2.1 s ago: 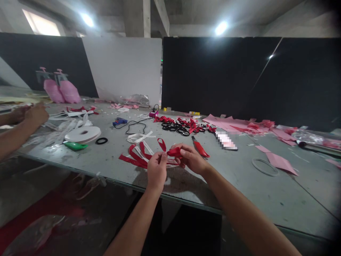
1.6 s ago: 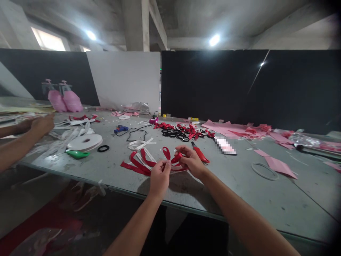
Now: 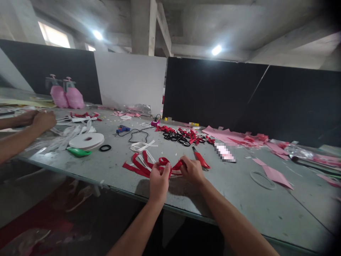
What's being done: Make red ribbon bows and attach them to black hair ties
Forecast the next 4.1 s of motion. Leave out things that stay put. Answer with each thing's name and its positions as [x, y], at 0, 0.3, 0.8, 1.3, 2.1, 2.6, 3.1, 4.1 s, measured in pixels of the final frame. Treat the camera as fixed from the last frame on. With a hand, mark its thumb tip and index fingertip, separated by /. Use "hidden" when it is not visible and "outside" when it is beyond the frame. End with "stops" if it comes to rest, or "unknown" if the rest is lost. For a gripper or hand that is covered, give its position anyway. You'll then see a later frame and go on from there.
red ribbon bow: [170, 168] [172, 168] [175, 168] [174, 169] [173, 166] [175, 166] [177, 166] [168, 167]
right hand: [182, 165]/[180, 164] [181, 166]/[180, 166] [182, 167]/[182, 168] [181, 167]/[182, 168] [185, 163]/[185, 162] [186, 163]/[186, 161] [183, 160]/[187, 160] [182, 164]/[178, 160]

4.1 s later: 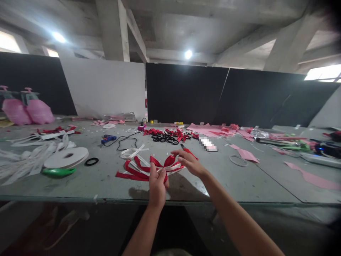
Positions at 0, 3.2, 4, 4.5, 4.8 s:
red ribbon bow: [163, 166] [174, 171] [152, 170] [159, 170] [160, 172]
left hand: [165, 167]/[152, 159] [173, 210]/[174, 192] [152, 167]/[156, 173] [160, 172]/[161, 168] [159, 174]/[159, 168]
right hand: [175, 161]/[170, 158] [178, 183]/[177, 195] [159, 183]/[157, 177] [163, 168]/[162, 181] [165, 168]/[164, 181]

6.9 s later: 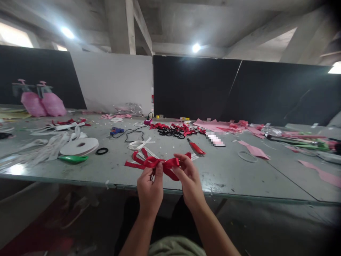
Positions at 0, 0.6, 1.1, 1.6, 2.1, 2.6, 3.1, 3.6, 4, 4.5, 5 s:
red ribbon bow: [163, 165] [168, 170] [165, 169] [161, 170] [168, 167] [178, 166] [180, 164] [171, 165] [171, 169] [173, 169] [174, 169]
left hand: [161, 165]/[164, 166] [166, 170]/[169, 171] [161, 166]/[164, 168] [161, 164]/[160, 170] [171, 173]/[173, 172] [175, 177]/[176, 172] [178, 175]/[178, 184] [171, 168]/[172, 169] [169, 168]/[169, 169] [170, 166]/[169, 168] [172, 168]/[168, 164]
right hand: [174, 167]/[174, 157] [179, 159]/[179, 161] [174, 170]/[172, 167] [170, 172]/[166, 169] [170, 173]/[167, 170] [178, 167]/[172, 172] [178, 166]/[174, 172] [174, 168]/[171, 173] [176, 169]/[172, 174] [179, 167]/[177, 167] [174, 168]/[169, 171]

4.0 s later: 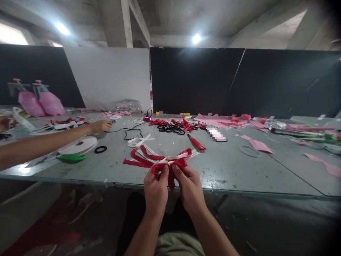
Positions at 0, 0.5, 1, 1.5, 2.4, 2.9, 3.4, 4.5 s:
red ribbon bow: [169, 166] [171, 167] [172, 166] [176, 162] [156, 171] [163, 152] hidden [165, 150]
black hair tie: hidden hidden hidden hidden hidden [185, 132] [168, 144] [171, 153]
red-handled scissors: [196, 143] [196, 143] [196, 143] [196, 143] [196, 143] [196, 143] [196, 143] [189, 154]
left hand: [167, 165]/[167, 167] [168, 163]/[167, 165] [170, 165]/[167, 161] [171, 175]/[172, 173] [152, 171]/[156, 173] [164, 148]/[165, 153] [174, 144]/[174, 149] [167, 153]/[168, 154]
right hand: [174, 167]/[171, 171] [177, 164]/[176, 164] [172, 166]/[168, 168] [177, 162]/[177, 168] [179, 130]/[180, 129] [182, 132]/[181, 132] [174, 147]/[173, 148] [193, 157]/[188, 145]

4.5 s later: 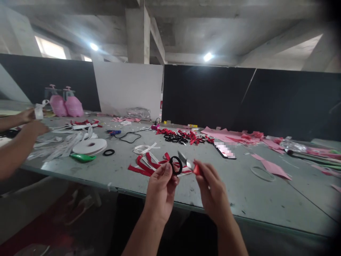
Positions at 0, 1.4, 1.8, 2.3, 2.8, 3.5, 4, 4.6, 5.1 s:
black hair tie: [176, 165] [183, 175] [186, 179] [190, 180] [193, 183] [182, 183] [183, 187] [179, 187] [177, 186]
red-handled scissors: [194, 168] [190, 181] [196, 178] [196, 179] [196, 181] [193, 184] stops
left hand: [172, 164]/[172, 165] [180, 172]/[177, 173] [184, 177]/[181, 178] [190, 176]/[189, 166] [190, 177]/[188, 169] [183, 176]/[182, 173] [185, 177]/[185, 172] [182, 176]/[179, 169] [181, 177]/[172, 168]
right hand: [198, 172]/[194, 158] [199, 187]/[191, 172] [204, 186]/[197, 171] [203, 186]/[197, 171] [203, 187]/[195, 171] [201, 191]/[193, 175] [202, 190]/[194, 175] [201, 190]/[194, 176] [200, 191]/[192, 177]

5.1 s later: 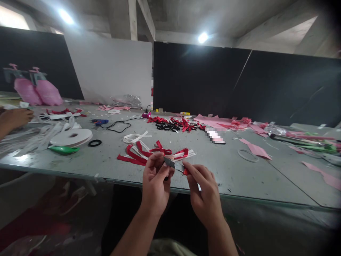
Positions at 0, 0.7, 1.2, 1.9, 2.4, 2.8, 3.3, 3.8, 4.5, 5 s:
left hand: [171, 164]/[162, 156] [170, 163]/[161, 156] [170, 162]/[161, 156] [170, 161]/[161, 159] [167, 160]/[156, 162] [169, 162]/[156, 164] [168, 161]/[155, 164] [168, 160]/[156, 163] [168, 161]/[157, 165] [168, 163]/[156, 167]

